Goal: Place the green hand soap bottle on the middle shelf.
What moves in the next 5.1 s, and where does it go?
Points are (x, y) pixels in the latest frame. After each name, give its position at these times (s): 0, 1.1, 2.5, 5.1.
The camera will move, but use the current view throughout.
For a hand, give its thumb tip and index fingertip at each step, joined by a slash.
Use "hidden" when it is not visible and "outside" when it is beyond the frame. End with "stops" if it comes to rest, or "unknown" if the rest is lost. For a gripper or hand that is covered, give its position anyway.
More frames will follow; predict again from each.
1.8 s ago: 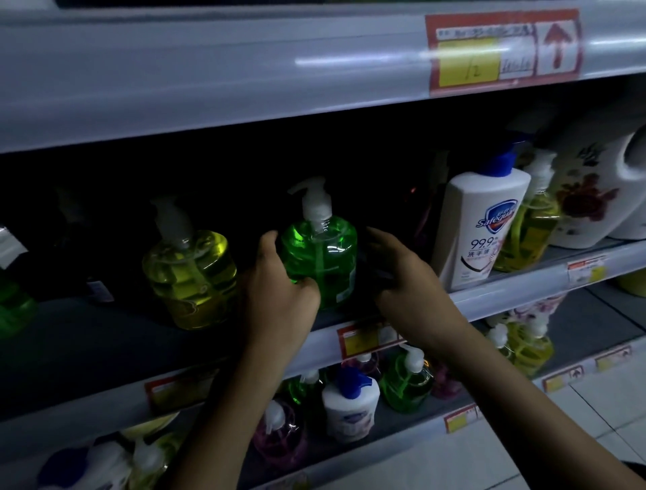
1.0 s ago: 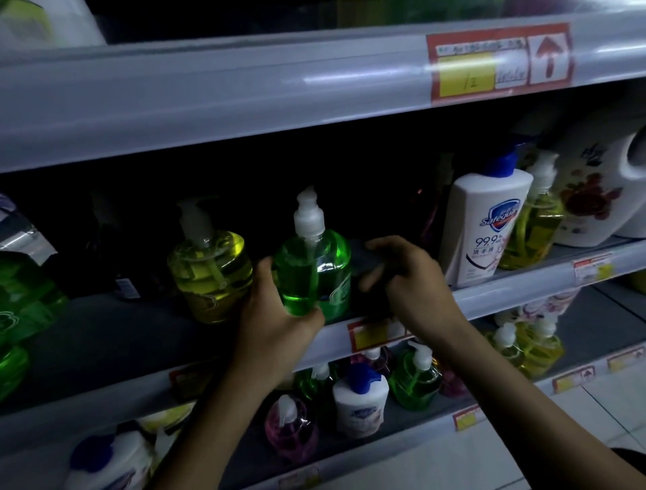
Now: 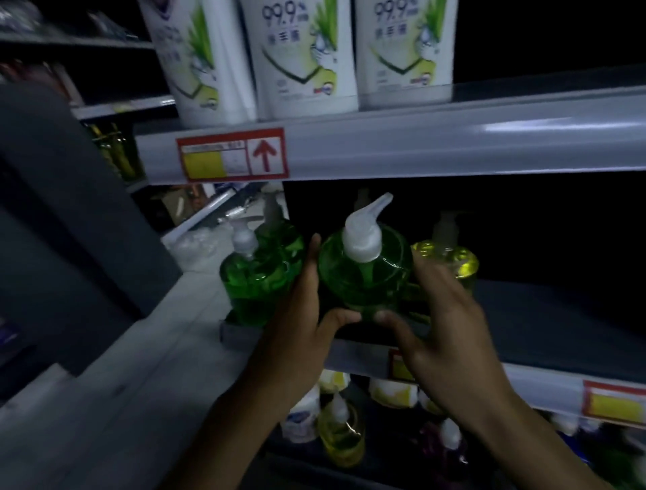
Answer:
green hand soap pump bottle: (364, 268) (332, 267) (323, 255) (323, 255)
white Safeguard bottle with blue pump: outside outside outside (448, 1)
left hand: (355, 307)/(323, 233) (322, 307)/(350, 241) (369, 323)/(387, 258) (283, 17)/outside
right hand: (373, 309)/(392, 244) (365, 256)/(373, 254) (419, 365)/(392, 325) (443, 33)/outside

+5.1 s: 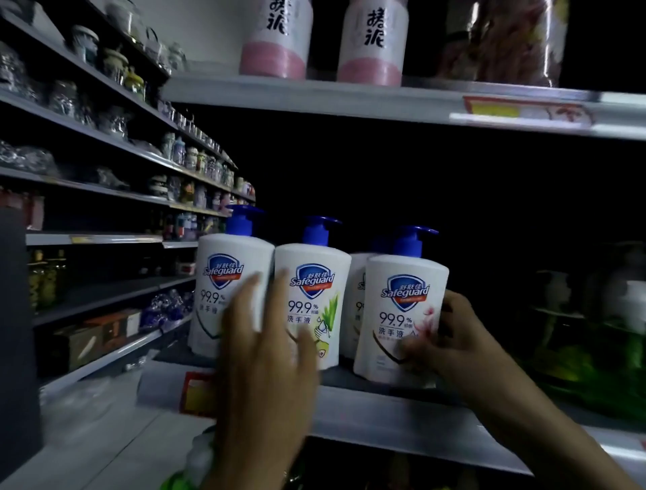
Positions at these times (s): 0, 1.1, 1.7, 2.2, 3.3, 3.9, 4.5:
green hand soap pump bottle: (618, 369) (641, 375) outside (624, 449) outside outside outside
white Safeguard bottle with blue pump: (400, 318) (374, 315) stops
left hand: (305, 319)/(286, 261) (493, 392)/(489, 361) (615, 366)/(589, 329) (588, 469)/(530, 376) outside outside/(250, 487) outside
right hand: (399, 344)/(411, 300) (644, 384)/(645, 334) outside outside outside/(307, 482) (288, 464)/(282, 461) outside/(338, 486)

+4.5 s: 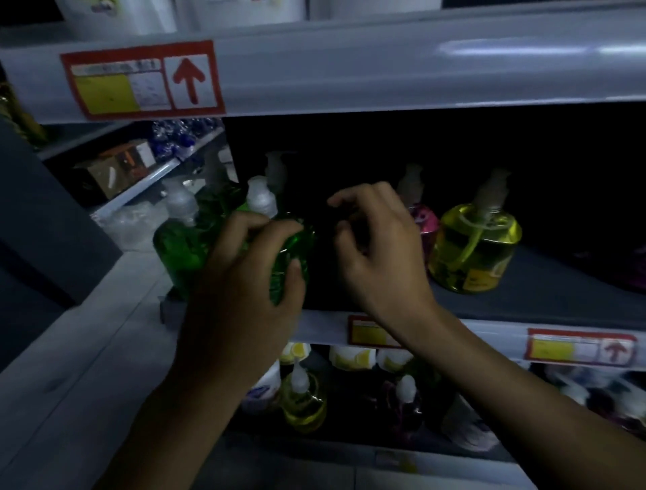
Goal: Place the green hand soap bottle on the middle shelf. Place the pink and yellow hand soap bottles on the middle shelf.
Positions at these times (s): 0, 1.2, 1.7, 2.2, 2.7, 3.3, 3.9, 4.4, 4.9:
green hand soap pump bottle: hidden (571, 423) (571, 423) (568, 424) outside (464, 304) (392, 240) (347, 223) (338, 211)
left hand: (290, 257)/(294, 226) (474, 244)/(451, 214) (528, 464)/(527, 457) (543, 481)/(527, 436) outside/(606, 456) (494, 326)/(438, 288) (319, 265)/(313, 227) (300, 269)/(299, 212) (336, 300)/(331, 297)
right hand: (345, 222)/(335, 203) (598, 259)/(591, 237) (590, 412)/(587, 388) (562, 403)/(559, 378) outside (500, 268)/(482, 253) (361, 242)/(384, 200) (334, 222)/(344, 193) (395, 261)/(392, 243)

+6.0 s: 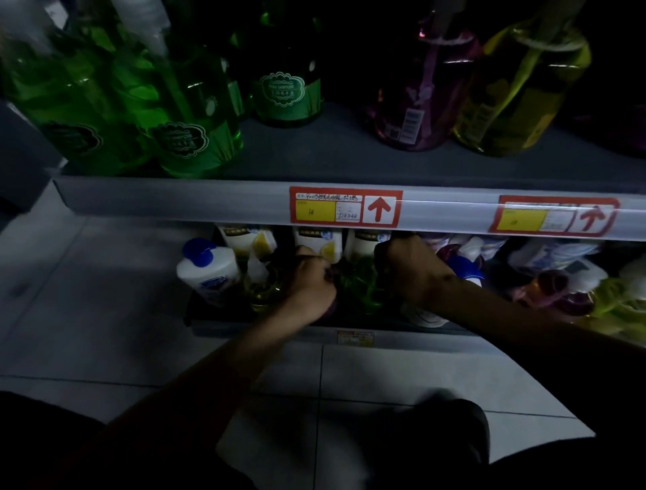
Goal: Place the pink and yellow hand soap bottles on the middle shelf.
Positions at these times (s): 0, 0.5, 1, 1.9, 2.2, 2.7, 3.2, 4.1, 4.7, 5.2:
green hand soap pump bottle: (363, 283) (390, 325) (328, 143) (261, 100) (269, 103) (267, 109) stops
pink hand soap pump bottle: (424, 89) (424, 89) (424, 89) (424, 89) (424, 89) (418, 89) (452, 63) (413, 77) (371, 77) (363, 54)
left hand: (326, 278)/(334, 266) (371, 368)/(386, 283) (384, 193)/(339, 88) (202, 87)/(173, 3) (198, 67)/(183, 16) (391, 135)/(391, 65) (440, 105)/(414, 52) (476, 152)/(395, 36) (316, 130)/(311, 54) (324, 124)/(323, 58)
right hand: (382, 269)/(379, 263) (406, 264)/(401, 263) outside (234, 6)/(255, 37) (281, 30)/outside (428, 16)/(457, 56) outside outside (393, 31)/(378, 58) (413, 14)/(407, 48)

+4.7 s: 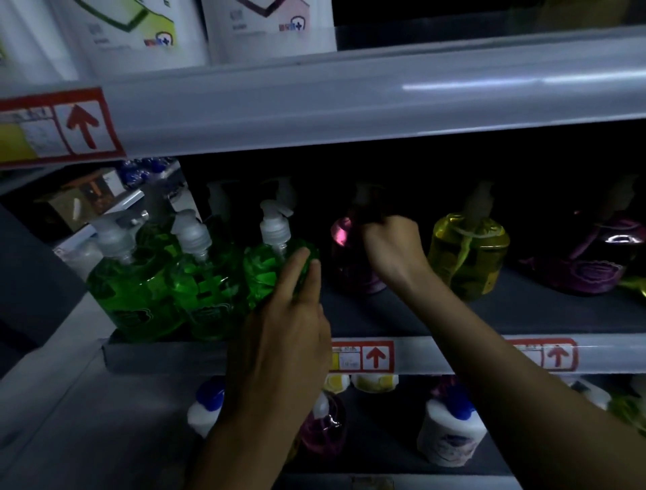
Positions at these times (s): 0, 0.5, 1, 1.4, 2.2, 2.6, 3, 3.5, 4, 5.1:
pink hand soap pump bottle: (356, 253) (349, 237) (349, 237) (349, 237) (349, 237) (349, 237) hidden hidden hidden hidden
pink hand soap pump bottle: (593, 253) (593, 253) (593, 253) (586, 253) (401, 269) (358, 278) stops
yellow hand soap pump bottle: (468, 255) (468, 255) (468, 255) (468, 255) (468, 255) (468, 255) (468, 255) (483, 255) outside outside
left hand: (319, 304)/(312, 253) (325, 302)/(321, 256) (461, 282)/(459, 238) (484, 269)/(498, 221) (382, 308)/(362, 252) (339, 318)/(324, 259) (468, 264)/(461, 219) (482, 292)/(476, 256) outside outside
right hand: (368, 225)/(360, 240) (380, 219)/(379, 233) (615, 243)/(635, 206) (564, 253)/(609, 225) (375, 286)/(415, 221) (338, 289)/(363, 233) (522, 229)/(516, 229) (494, 278)/(486, 238) outside outside

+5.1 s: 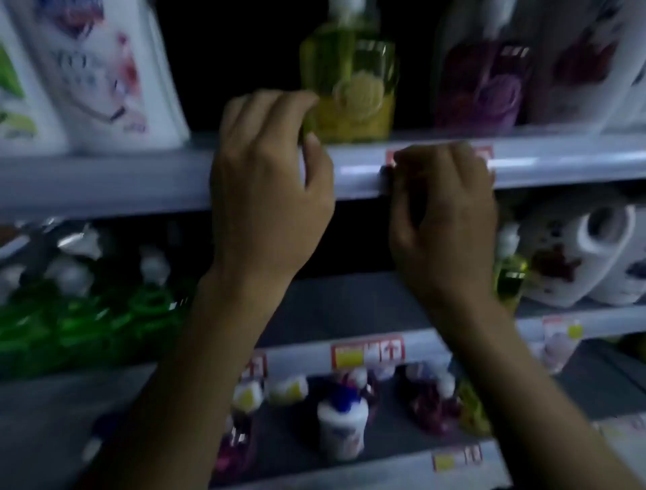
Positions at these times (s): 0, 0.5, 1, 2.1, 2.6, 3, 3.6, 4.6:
white Safeguard bottle with blue pump: (343, 427) (343, 427) (339, 436) outside (231, 68) (213, 63) (149, 133) hidden
white Safeguard bottle with blue pump: (117, 454) (117, 454) (117, 454) hidden hidden hidden hidden (101, 471)
left hand: (310, 129)/(308, 99) (297, 452)/(301, 438) (329, 449)/(329, 423) (231, 127)/outside (209, 133)/(191, 136) (203, 130)/(191, 129) (88, 270)/(113, 273) (116, 478)/(103, 476)

